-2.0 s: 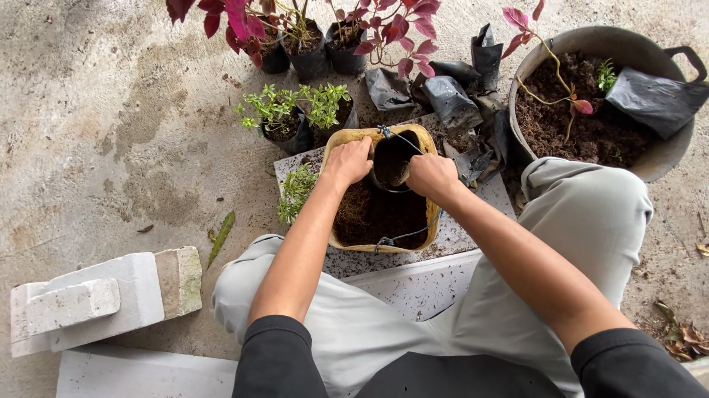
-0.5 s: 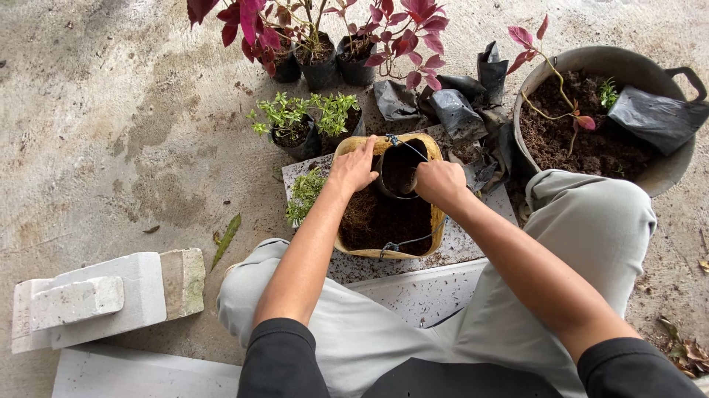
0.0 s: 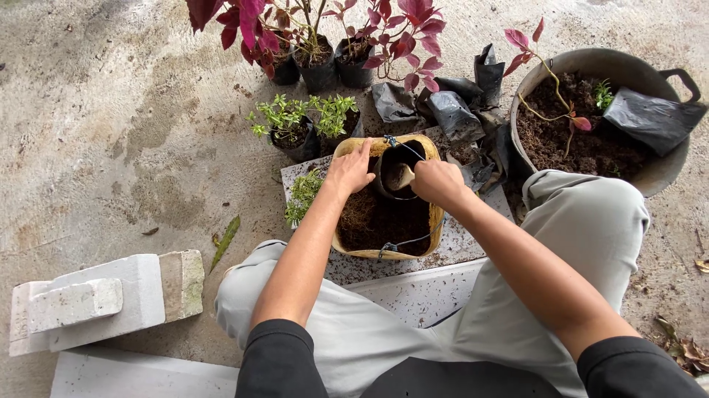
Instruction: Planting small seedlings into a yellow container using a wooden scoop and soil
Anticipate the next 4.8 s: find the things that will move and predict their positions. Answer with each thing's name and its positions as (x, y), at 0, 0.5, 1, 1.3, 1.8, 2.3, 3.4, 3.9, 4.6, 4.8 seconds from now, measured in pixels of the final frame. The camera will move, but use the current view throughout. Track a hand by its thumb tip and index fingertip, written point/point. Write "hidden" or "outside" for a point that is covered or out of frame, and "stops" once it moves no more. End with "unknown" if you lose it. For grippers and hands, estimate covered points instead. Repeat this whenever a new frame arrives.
wooden scoop: (404, 176) (407, 175) (400, 171) (407, 167) (408, 174) (417, 180) (401, 168) (409, 174) (394, 201) (376, 181)
green seedling with bare roots: (308, 195) (308, 195) (308, 195) (308, 195) (308, 195) (308, 195) (308, 195) (310, 203) (286, 153) (278, 149)
left hand: (374, 179)/(369, 145) (373, 179)/(372, 148) (370, 176)/(368, 145) (369, 177)/(368, 147) (368, 178)/(368, 148) (367, 178)/(367, 148) (361, 181)/(376, 162) (342, 218)/(342, 213) (290, 158)/(299, 165) (285, 150)/(295, 148)
right hand: (417, 182)/(425, 184) (418, 182)/(427, 185) (410, 180)/(420, 182) (417, 177)/(426, 179) (422, 182)/(429, 184) (429, 181)/(433, 184) (411, 178)/(419, 179) (426, 174)/(435, 180) (420, 213)/(419, 210) (395, 204)/(393, 192)

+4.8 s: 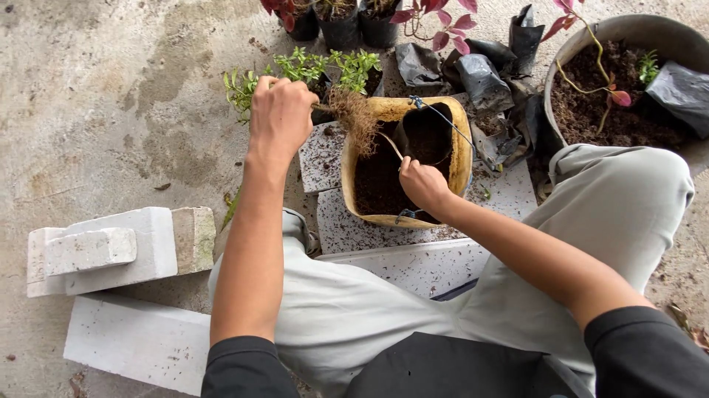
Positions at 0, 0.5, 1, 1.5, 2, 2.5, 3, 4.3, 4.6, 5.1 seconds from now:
wooden scoop: (393, 148) (396, 183) (391, 172) (397, 201) (400, 183) (441, 136) (438, 133) (415, 143) (422, 138) (413, 135)
green seedling with bare roots: (297, 102) (307, 90) (311, 92) (319, 103) (318, 118) (330, 157) stops
left hand: (303, 106)/(313, 104) (315, 91)/(323, 85) (317, 93)/(327, 87) (324, 106)/(336, 99) (315, 120)/(326, 118) (332, 156)/(338, 159) (386, 146)/(397, 130) (380, 139)/(385, 138) stops
right hand: (412, 174)/(410, 161) (417, 180)/(416, 188) (412, 176)/(415, 190) (401, 202)/(417, 202) (412, 183)/(425, 182) (458, 139)/(469, 144) (457, 153)/(453, 145) (425, 154)/(434, 157) (427, 149)/(440, 151) (419, 146)/(430, 151)

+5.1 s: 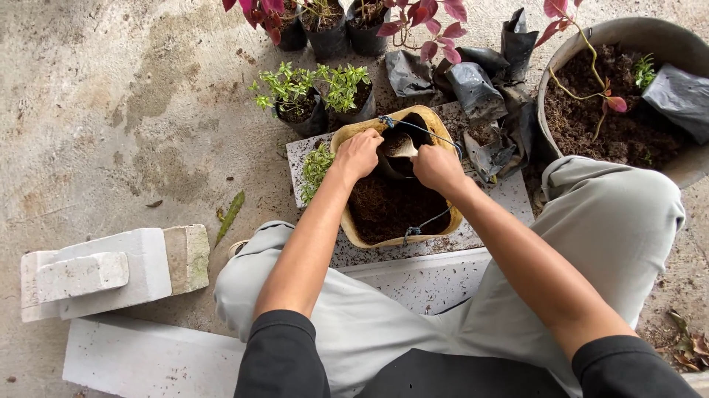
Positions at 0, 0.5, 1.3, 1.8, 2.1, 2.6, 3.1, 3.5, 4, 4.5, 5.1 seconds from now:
wooden scoop: (404, 149) (411, 152) (411, 162) (419, 166) (410, 157) (401, 154) (416, 152) (424, 188) (415, 192) (407, 195) (388, 190)
green seedling with bare roots: (318, 172) (318, 172) (318, 172) (318, 172) (318, 172) (318, 172) (317, 170) (331, 176) (312, 163) (307, 146) (297, 147)
left hand: (370, 153)/(381, 148) (386, 151)/(387, 144) (382, 155)/(384, 155) (373, 150)/(384, 151) (371, 156)/(377, 161) (376, 164)/(383, 170) (365, 174)/(367, 176) (347, 179)/(346, 183) (321, 160)/(323, 164) (313, 152)/(315, 157) (302, 151)/(307, 159)
right hand: (411, 161)/(423, 165) (421, 160)/(425, 151) (422, 165)/(427, 164) (431, 165)/(438, 167) (419, 165)/(426, 163) (411, 163)/(416, 160) (430, 164)/(430, 160) (449, 194)/(445, 183) (439, 212)/(446, 213) (423, 200)/(435, 201) (406, 200)/(410, 200)

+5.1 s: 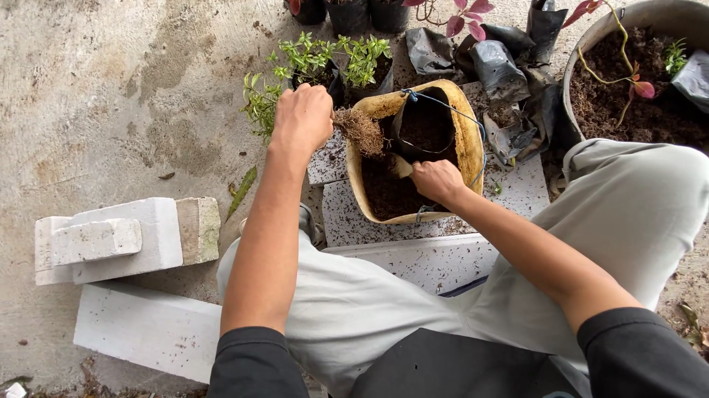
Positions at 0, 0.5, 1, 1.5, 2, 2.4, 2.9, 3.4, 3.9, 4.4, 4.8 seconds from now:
wooden scoop: (402, 167) (400, 191) (390, 172) (394, 180) (402, 197) (398, 192) (434, 137) (458, 108) (457, 121) (438, 127) (428, 134)
green seedling with bare roots: (315, 117) (314, 117) (308, 116) (307, 104) (314, 116) (313, 117) (330, 143) (354, 166) (338, 152) stops
left hand: (319, 120)/(324, 130) (319, 124)/(323, 131) (316, 121)/(320, 129) (321, 110)/(323, 113) (325, 122)/(326, 129) (321, 122)/(326, 131) (340, 151)/(340, 155) (382, 147)/(379, 146) (394, 132)/(405, 115) (394, 132)/(395, 127) (393, 130)/(397, 119)
right hand: (420, 177)/(424, 178) (409, 194)/(421, 190) (401, 185)/(413, 180) (401, 190)/(417, 185) (404, 201)/(421, 197) (405, 191)/(423, 190) (449, 139)/(464, 142) (473, 124)/(478, 125) (483, 130)/(479, 130) (455, 136)/(458, 140) (437, 144)/(447, 148)

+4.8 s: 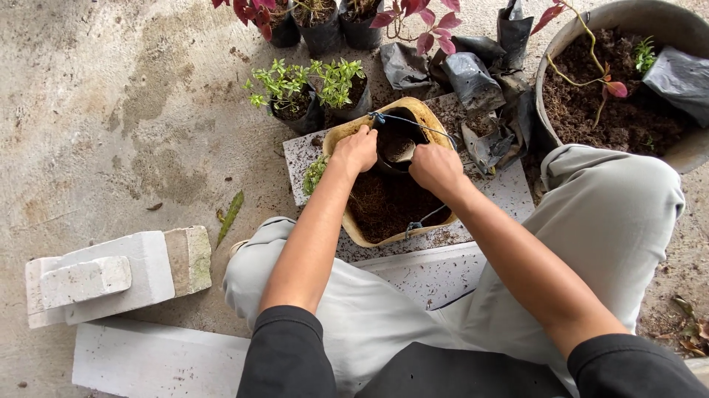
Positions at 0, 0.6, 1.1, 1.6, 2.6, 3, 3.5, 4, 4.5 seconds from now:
wooden scoop: (404, 153) (400, 151) (401, 141) (397, 143) (407, 155) (412, 152) (415, 141) (399, 152) (405, 146)
left hand: (371, 149)/(375, 137) (364, 150)/(367, 142) (365, 151)/(373, 136) (364, 152)/(368, 145) (367, 157)/(368, 151) (365, 157)/(366, 152) (366, 159)/(367, 152) (365, 158)/(364, 154) (366, 155)/(370, 147)
right hand: (414, 162)/(425, 164) (411, 160)/(421, 164) (409, 156)/(421, 159) (406, 153)/(419, 155) (420, 159)/(429, 165) (427, 159)/(433, 162) (431, 149)/(437, 152) (410, 166)/(418, 167) (417, 159)/(423, 158)

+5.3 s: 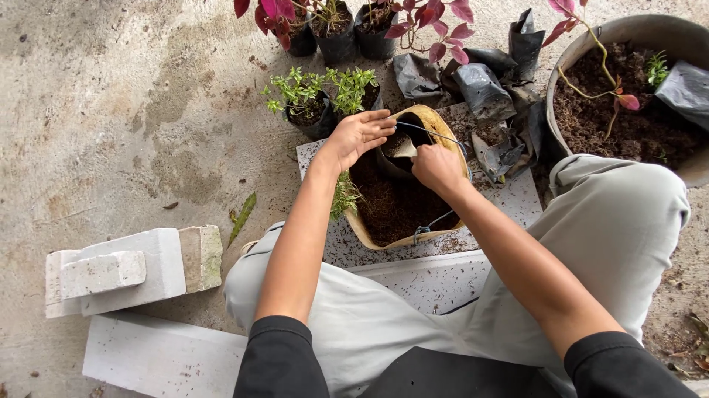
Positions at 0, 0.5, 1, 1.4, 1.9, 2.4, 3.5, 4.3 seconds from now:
wooden scoop: (405, 148) (419, 154) (449, 181) (443, 189) (435, 199) (428, 209) (409, 212) (420, 166)
left hand: (379, 130)/(388, 113) (367, 159)/(359, 154) (421, 222)/(416, 208) (461, 258)/(460, 243) (459, 262)/(471, 237) (455, 266)/(461, 250) (450, 270)/(455, 263) (451, 258)/(451, 252)
right hand: (412, 162)/(422, 162) (436, 157)/(440, 153) (465, 187)/(469, 188) (448, 188)/(450, 196) (444, 197)/(453, 200) (436, 205)/(442, 206) (412, 210)/(425, 207) (427, 163)/(445, 169)

